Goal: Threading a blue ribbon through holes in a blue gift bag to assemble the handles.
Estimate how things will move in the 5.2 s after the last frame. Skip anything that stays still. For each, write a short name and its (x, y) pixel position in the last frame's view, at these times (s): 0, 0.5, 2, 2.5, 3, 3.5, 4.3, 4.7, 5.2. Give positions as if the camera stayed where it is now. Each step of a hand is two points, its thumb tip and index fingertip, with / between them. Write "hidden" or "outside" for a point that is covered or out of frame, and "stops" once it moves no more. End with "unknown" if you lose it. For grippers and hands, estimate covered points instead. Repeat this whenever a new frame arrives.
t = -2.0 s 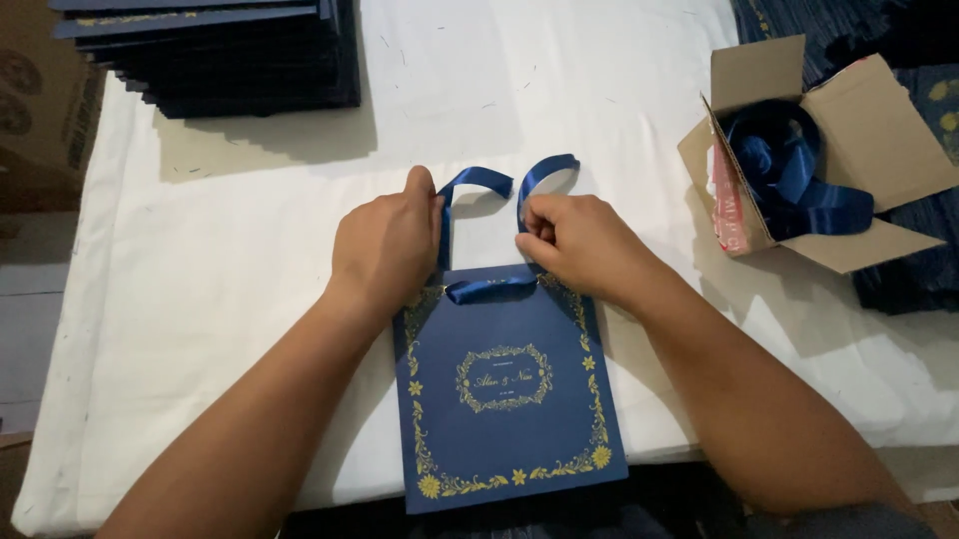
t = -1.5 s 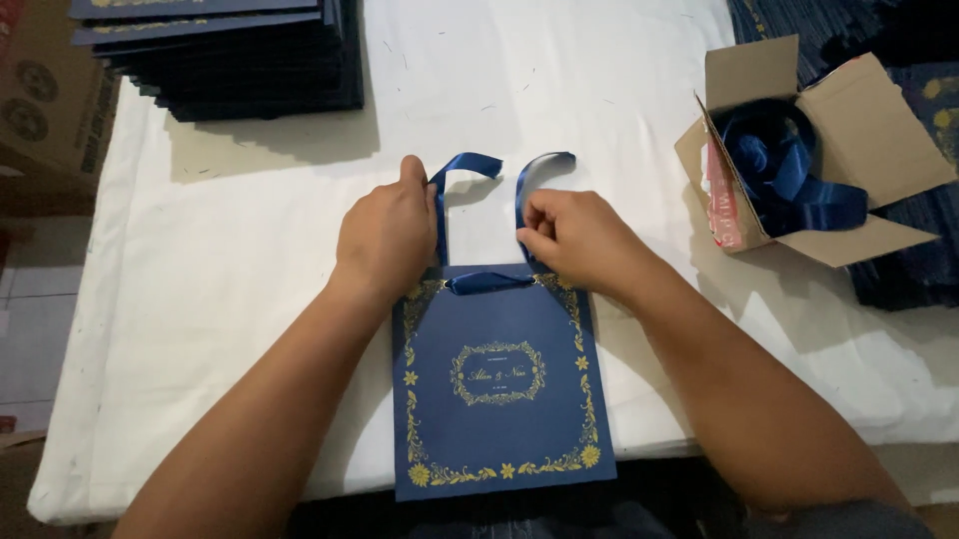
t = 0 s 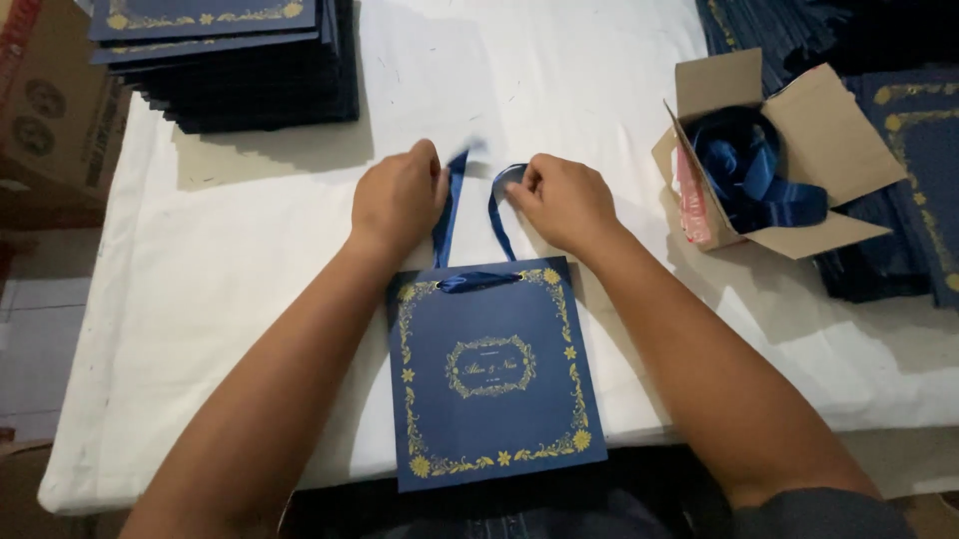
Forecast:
blue gift bag with gold floral border: (493, 370) (493, 370) (493, 370) (493, 370) (493, 370) (493, 370) (493, 370) (493, 370) (487, 350)
blue satin ribbon: (479, 279) (475, 266) (474, 223) (480, 222) (482, 223) (481, 228) (473, 220) (462, 226) (458, 214)
left hand: (444, 174)/(429, 180) (442, 171)/(428, 158) (472, 158)/(466, 161) (459, 146)/(462, 140) (452, 161)/(462, 147) (472, 188)/(479, 170) (459, 145)/(464, 149) (451, 135)/(463, 138) (434, 123)/(444, 125)
right hand: (516, 189)/(528, 196) (486, 181)/(492, 170) (459, 175)/(464, 152) (468, 172)/(466, 173) (469, 168)/(466, 175) (460, 192)/(464, 199) (444, 202)/(469, 181) (464, 184)/(458, 172) (483, 203)/(456, 220)

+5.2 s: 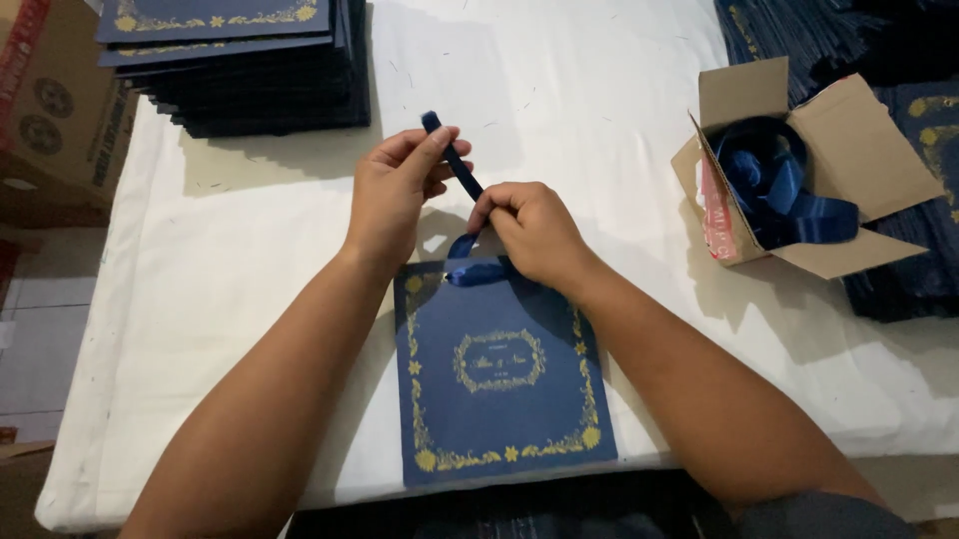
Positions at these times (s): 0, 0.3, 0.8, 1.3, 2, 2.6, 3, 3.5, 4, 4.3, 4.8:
blue gift bag with gold floral border: (501, 365) (498, 331) (503, 300) (503, 310) (495, 311) (494, 310) (494, 310) (494, 310) (502, 302) stops
blue satin ribbon: (472, 225) (476, 199) (484, 171) (471, 196) (478, 191) (476, 191) (478, 181) (489, 179) (496, 181) (500, 182) (492, 178)
left hand: (449, 131)/(459, 133) (443, 128)/(454, 125) (467, 155)/(436, 88) (457, 202)/(470, 126) (466, 199)/(465, 131) (466, 193)/(472, 129) (470, 184)/(470, 132) (478, 183)/(472, 128) (491, 170)/(490, 157) (490, 174)/(494, 156) (474, 158)/(483, 158)
right hand: (498, 213)/(470, 230) (502, 201)/(478, 214) (490, 171)/(491, 183) (481, 184)/(484, 197) (479, 196)/(487, 200) (496, 190)/(486, 203) (485, 184)/(490, 200) (483, 181)/(474, 159) (503, 174)/(499, 171) (505, 177)/(499, 171) (493, 175)/(497, 167)

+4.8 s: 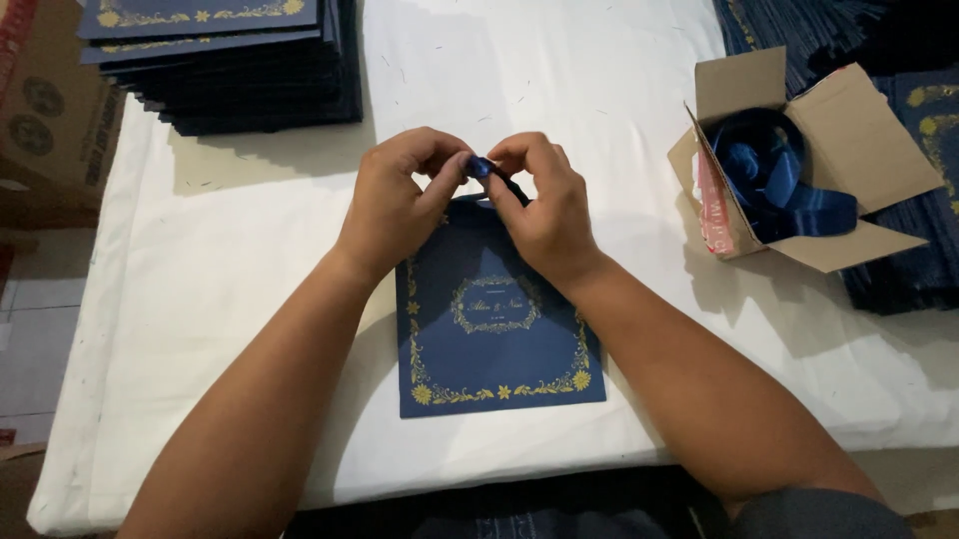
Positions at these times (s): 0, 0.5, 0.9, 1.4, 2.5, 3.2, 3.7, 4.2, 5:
blue satin ribbon: (487, 174) (482, 168) (477, 163) (483, 161) (484, 206) (484, 210) (488, 212) (478, 210) (489, 187)
left hand: (468, 153)/(478, 153) (457, 148)/(470, 150) (455, 146)/(465, 149) (468, 149)/(477, 138) (482, 184)/(486, 183) (489, 192)/(490, 198) (488, 192)/(493, 198) (483, 189)/(489, 188) (487, 194)/(470, 161)
right hand: (488, 171)/(492, 162) (490, 166)/(481, 164) (490, 164)/(480, 174) (495, 157)/(482, 165) (481, 185)/(486, 176) (485, 192)/(490, 186) (500, 187)/(507, 184) (511, 157)/(514, 169) (514, 147)/(520, 148)

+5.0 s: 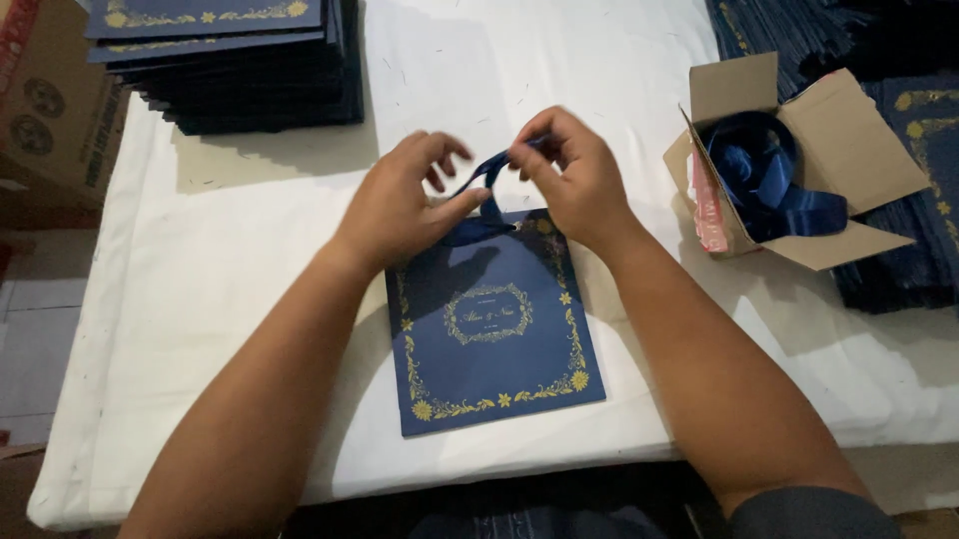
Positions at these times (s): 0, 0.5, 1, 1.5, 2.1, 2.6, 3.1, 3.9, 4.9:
blue gift bag with gold floral border: (490, 317) (530, 319) (603, 401) (625, 434) (603, 366) (585, 352) (563, 281) (519, 306) (523, 308)
blue satin ribbon: (489, 187) (541, 194) (713, 405) (715, 504) (588, 434) (579, 423) (531, 208) hidden hidden
left hand: (486, 194)/(470, 162) (482, 239)/(477, 204) (563, 441)/(512, 458) outside/(517, 458) (573, 504)/(491, 408) (562, 464)/(494, 410) (479, 226)/(471, 214) (521, 239)/(522, 174) (503, 240)/(508, 211)
right hand: (513, 149)/(519, 150) (631, 100)/(636, 89) (731, 462)/(761, 396) outside/(740, 445) outside/(668, 435) outside/(638, 442) (843, 373)/(912, 286) (543, 435)/(516, 309) (909, 33)/(876, 21)

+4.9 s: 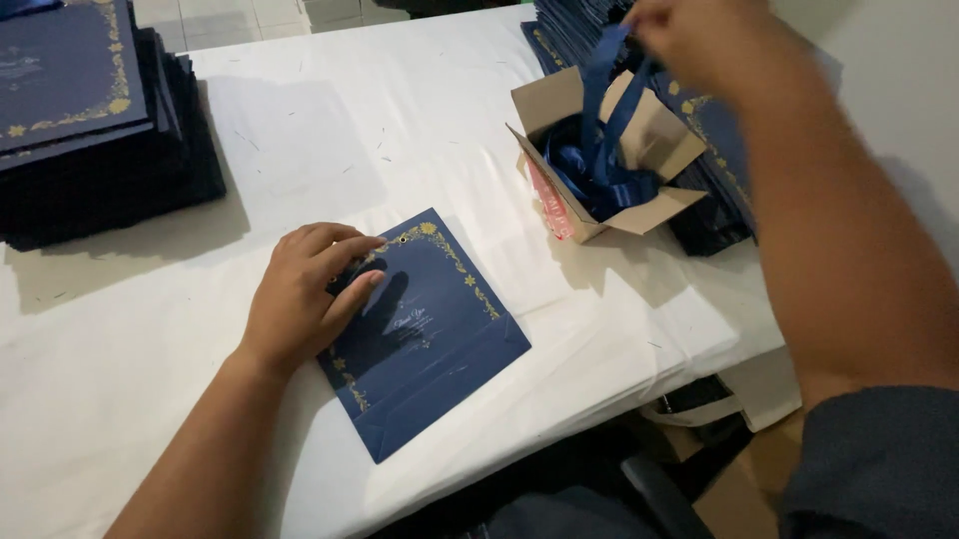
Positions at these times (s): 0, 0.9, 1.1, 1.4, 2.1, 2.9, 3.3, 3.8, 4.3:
blue satin ribbon: (602, 90) (463, 297) (504, 307) (544, 305) (577, 285) (571, 267) (574, 270) (588, 277) (591, 278)
left hand: (380, 273)/(381, 245) (407, 312)/(395, 321) (375, 284)/(358, 307) (397, 325)/(378, 338) (419, 299)/(406, 313) (385, 274)/(367, 235) (381, 274)/(381, 257) (380, 275)/(383, 264) (380, 281)/(389, 265)
right hand: (647, 39)/(627, 32) (465, 326)/(480, 289) (587, 300)/(587, 303) (625, 294)/(631, 287) (388, 287)/(358, 251) (397, 258)/(398, 265) (394, 260)/(396, 273) (397, 265)/(396, 270) (402, 270)/(401, 276)

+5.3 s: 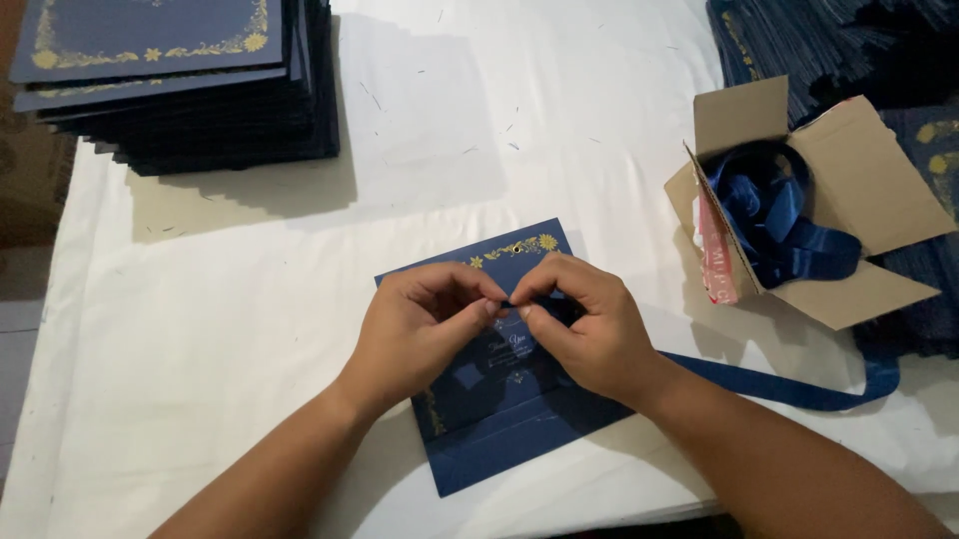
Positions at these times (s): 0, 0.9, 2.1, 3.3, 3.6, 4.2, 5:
blue gift bag with gold floral border: (503, 353) (503, 353) (503, 353) (505, 369) (533, 384) (534, 382) (505, 375)
blue satin ribbon: (757, 383) (761, 387) (751, 383) (829, 430) (824, 430) (827, 430) (552, 273)
left hand: (495, 302)/(506, 295) (492, 309)/(506, 307) (501, 298)/(509, 316) (515, 260)/(516, 261) (502, 270)/(522, 280) (527, 284)/(527, 280) (454, 199)/(459, 185)
right hand: (527, 302)/(512, 302) (515, 300)/(508, 307) (512, 307)/(508, 308) (544, 261)/(556, 269) (538, 275)/(551, 284) (533, 273)/(545, 283) (517, 295)/(542, 249)

